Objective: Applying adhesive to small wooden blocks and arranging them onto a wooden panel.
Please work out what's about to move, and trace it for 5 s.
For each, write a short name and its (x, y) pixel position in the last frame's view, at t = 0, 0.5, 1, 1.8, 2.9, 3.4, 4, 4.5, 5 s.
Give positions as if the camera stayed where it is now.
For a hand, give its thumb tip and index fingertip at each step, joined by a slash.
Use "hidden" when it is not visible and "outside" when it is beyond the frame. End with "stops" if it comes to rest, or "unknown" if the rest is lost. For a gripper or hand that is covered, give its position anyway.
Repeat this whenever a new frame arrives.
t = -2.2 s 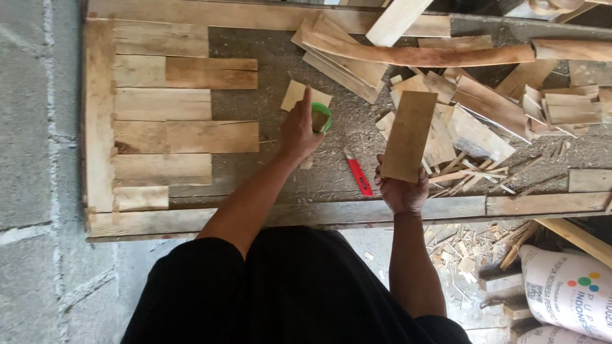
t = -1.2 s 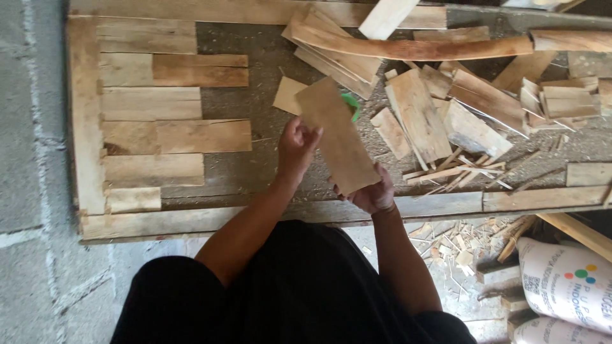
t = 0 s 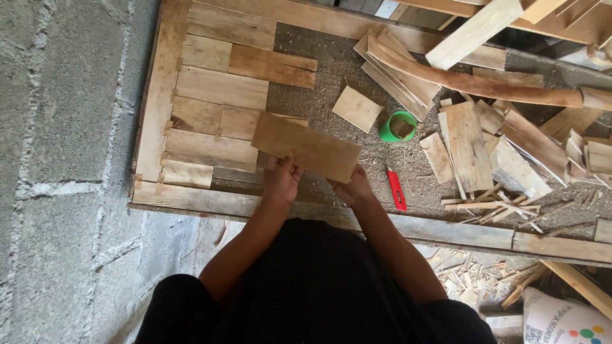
rectangular wooden slat: (306, 146) (296, 134) (302, 141) (307, 137) (310, 138) (309, 139) (303, 148) (275, 146) (292, 142)
left hand: (289, 152)/(287, 146) (284, 143)/(279, 138) (289, 148)/(287, 146) (292, 143)/(288, 138) (292, 141)/(293, 138) (288, 142)/(291, 138) (283, 152)/(286, 149) (258, 153)/(259, 150) (274, 150)/(275, 146)
right hand: (343, 161)/(334, 157) (353, 159)/(350, 156) (353, 162)/(349, 164) (354, 173)/(354, 155) (386, 200)/(381, 198) (385, 212)/(380, 210) (358, 241)/(358, 242) (366, 244)/(365, 245) (376, 220)/(369, 220)

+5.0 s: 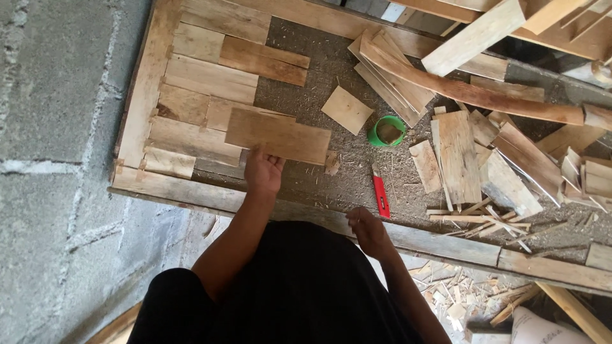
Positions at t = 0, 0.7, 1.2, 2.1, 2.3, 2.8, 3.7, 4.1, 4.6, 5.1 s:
rectangular wooden slat: (278, 137) (285, 125) (264, 62) (213, 53) (218, 53) (247, 44) (291, 20) stops
long curved wood strip: (466, 92) (466, 92) (466, 92) (460, 66) (464, 68) (467, 57) (447, 34) stops
stack of thin wood slats: (391, 80) (391, 80) (391, 80) (377, 59) (384, 64) (393, 67) (390, 49) stops
left hand: (259, 143)/(262, 140) (270, 140)/(272, 133) (254, 76)/(257, 71) (203, 67)/(205, 62) (207, 65)/(210, 61) (237, 52)/(239, 51) (252, 38)/(254, 32) (256, 44)/(248, 27) stops
right hand: (356, 221)/(349, 220) (358, 176)/(352, 175) (320, 100)/(322, 95) (338, 63)/(337, 16) (342, 63)/(346, 24) (341, 64)/(355, 23) (310, 39)/(319, 1) (307, 41)/(312, 4) (307, 42)/(310, 4) (304, 43)/(306, 3)

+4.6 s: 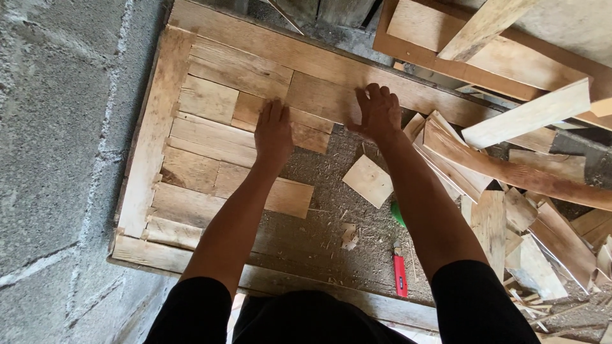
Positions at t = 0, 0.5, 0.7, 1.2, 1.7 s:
right hand: (350, 130)/(360, 89) (347, 132)/(356, 88) (346, 131)/(356, 88) (349, 127)/(360, 91) (337, 134)/(337, 135)

